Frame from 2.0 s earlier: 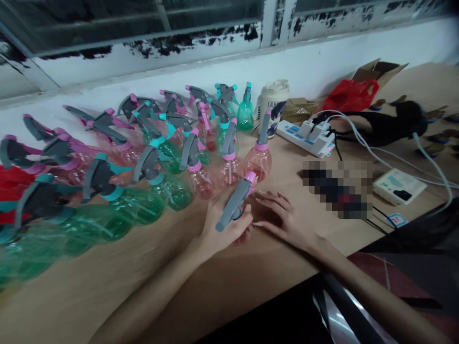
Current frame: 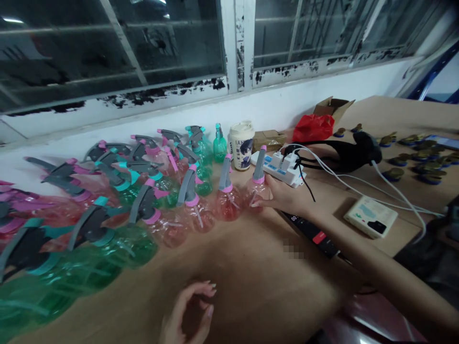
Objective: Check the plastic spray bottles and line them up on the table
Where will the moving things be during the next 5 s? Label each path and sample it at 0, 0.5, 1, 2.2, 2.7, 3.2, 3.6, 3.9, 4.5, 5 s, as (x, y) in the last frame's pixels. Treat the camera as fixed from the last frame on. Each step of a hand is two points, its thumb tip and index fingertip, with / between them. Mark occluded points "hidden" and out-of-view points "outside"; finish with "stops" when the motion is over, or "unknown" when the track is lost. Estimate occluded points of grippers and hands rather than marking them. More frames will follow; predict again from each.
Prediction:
green spray bottle with grey head: hidden hidden hidden outside outside outside (186, 340) (196, 333) (195, 316) (194, 308)

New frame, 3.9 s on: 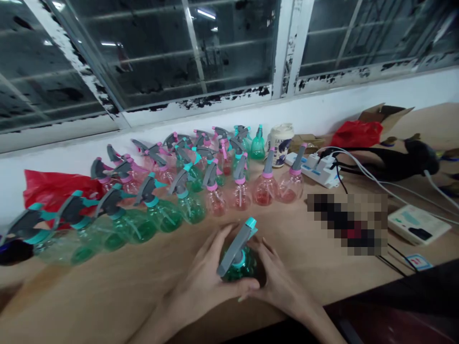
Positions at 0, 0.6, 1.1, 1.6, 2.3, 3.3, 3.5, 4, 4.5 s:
green spray bottle with grey head: (240, 261) (239, 252) (238, 248) (226, 233) (222, 228) stops
left hand: (250, 282)/(237, 226) (246, 238)/(253, 219) (242, 233)/(254, 217) (230, 222)/(236, 216) (227, 217)/(231, 212) (229, 219)/(234, 208) stops
right hand: (244, 296)/(243, 243) (240, 289)/(239, 237) (238, 284)/(238, 231) (260, 243)/(254, 224) (249, 237)/(241, 231) (251, 233)/(243, 225) (251, 234)/(243, 228) (251, 236)/(244, 232) (251, 238)/(245, 233)

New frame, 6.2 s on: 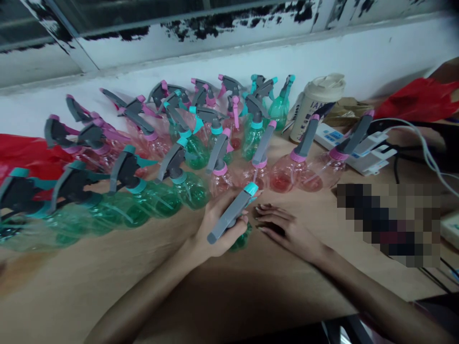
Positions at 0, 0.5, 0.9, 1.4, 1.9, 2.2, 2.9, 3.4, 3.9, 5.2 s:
green spray bottle with grey head: (236, 226) (236, 226) (237, 225) (237, 224) (237, 226) (237, 227) (238, 226) (237, 226) (238, 226) (210, 257)
left hand: (246, 216)/(253, 208) (245, 217)/(254, 209) (246, 215)/(254, 203) (244, 214)/(253, 204) (247, 214)/(255, 208) (248, 213)/(253, 210) (246, 215)/(254, 210) (247, 216)/(257, 207) (249, 214)/(256, 211) (215, 275)/(205, 257)
right hand: (264, 230)/(256, 222) (264, 230)/(256, 223) (264, 231)/(255, 222) (265, 231)/(255, 220) (265, 232)/(255, 220) (265, 232)/(255, 221) (265, 232)/(256, 221) (265, 232)/(256, 222) (265, 232)/(256, 222) (244, 255)/(234, 237)

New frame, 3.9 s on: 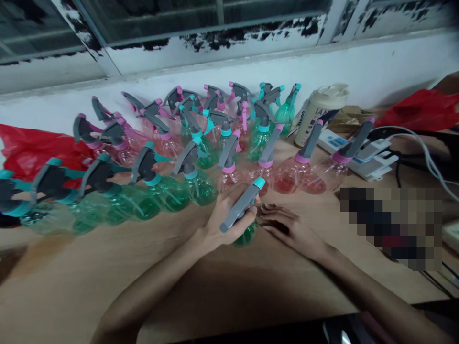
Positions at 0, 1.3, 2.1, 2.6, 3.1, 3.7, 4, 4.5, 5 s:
green spray bottle with grey head: (243, 220) (218, 245) (32, 270) (31, 251) (30, 234) (7, 227) stops
green spray bottle with grey head: (39, 212) (39, 212) (39, 212) (39, 212) (39, 212) (50, 230) (49, 231) (44, 247) (134, 293)
left hand: (255, 208)/(261, 205) (222, 260)/(214, 244) outside unknown
right hand: (268, 228)/(260, 219) (248, 248)/(238, 231) (139, 298)/(137, 283) (185, 268)/(184, 260) unknown

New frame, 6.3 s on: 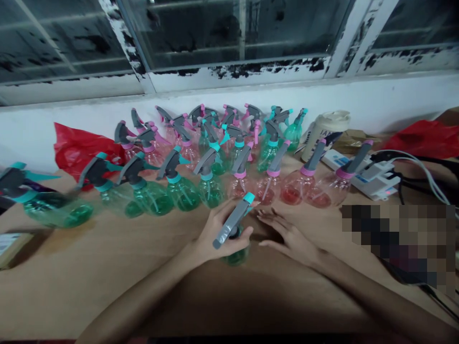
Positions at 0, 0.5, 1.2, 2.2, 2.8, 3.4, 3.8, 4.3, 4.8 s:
green spray bottle with grey head: (235, 238) (236, 239) (234, 230) stops
left hand: (249, 228)/(257, 210) (249, 225)/(256, 215) (242, 215)/(250, 204) (241, 217)/(250, 215) (239, 216)/(243, 214) (241, 216)/(245, 212) (241, 214)/(248, 207) (240, 215)/(244, 211) (243, 212)/(245, 205)

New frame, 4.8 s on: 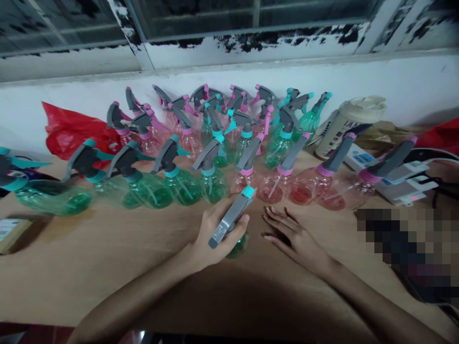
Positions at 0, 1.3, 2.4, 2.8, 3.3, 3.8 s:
green spray bottle with grey head: (234, 231) (233, 231) (233, 233) (233, 234) (233, 235) (224, 242)
left hand: (247, 217)/(250, 208) (243, 221)/(249, 210) (245, 221)/(253, 217) (248, 222)/(250, 210) (250, 229)/(248, 207) (237, 243)/(233, 227)

